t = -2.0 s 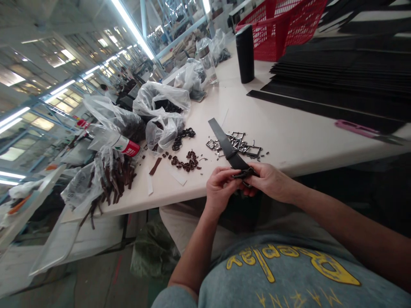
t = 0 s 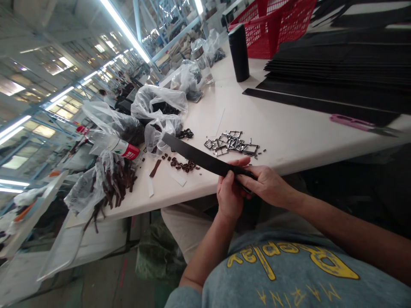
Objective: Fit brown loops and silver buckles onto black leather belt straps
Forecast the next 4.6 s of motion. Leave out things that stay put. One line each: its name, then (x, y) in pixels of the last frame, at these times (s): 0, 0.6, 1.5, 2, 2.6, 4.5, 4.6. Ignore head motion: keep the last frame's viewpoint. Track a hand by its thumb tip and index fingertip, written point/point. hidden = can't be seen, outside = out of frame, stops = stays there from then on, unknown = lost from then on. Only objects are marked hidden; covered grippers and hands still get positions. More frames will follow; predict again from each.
black leather belt strap with buckle: (220, 168) (226, 167) (228, 170) outside hidden hidden hidden
plain black leather belt strap: (316, 104) (316, 104) (316, 104) (316, 104) (316, 104) (272, 101) (279, 100)
right hand: (235, 178)/(240, 185) (232, 177)/(237, 186) (238, 174)/(238, 184) outside/(378, 13) (309, 98)/(312, 99) (299, 103)/(301, 106) (298, 102)/(301, 103)

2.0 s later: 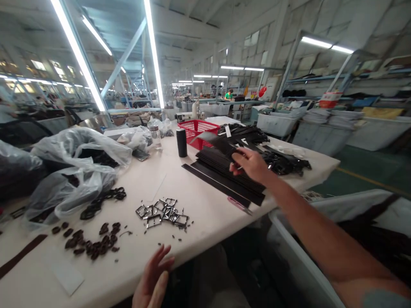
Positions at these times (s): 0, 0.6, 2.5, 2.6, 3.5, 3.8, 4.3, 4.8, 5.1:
plain black leather belt strap: (213, 183) (213, 183) (197, 180) (201, 180) (186, 189) (133, 298) outside outside outside
right hand: (230, 153)/(230, 158) (216, 182)/(218, 182) (212, 183)/(214, 185) (211, 183)/(214, 183) (198, 184)/(199, 188) (189, 258)/(189, 252) (182, 297)/(178, 278) outside/(147, 298) outside

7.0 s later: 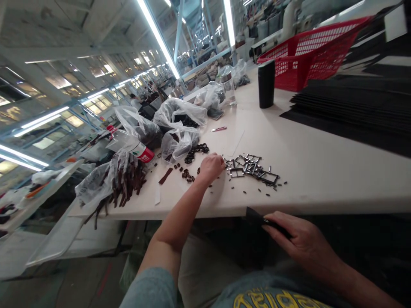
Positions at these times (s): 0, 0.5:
right hand: (267, 225)/(263, 225) (270, 220)/(264, 217)

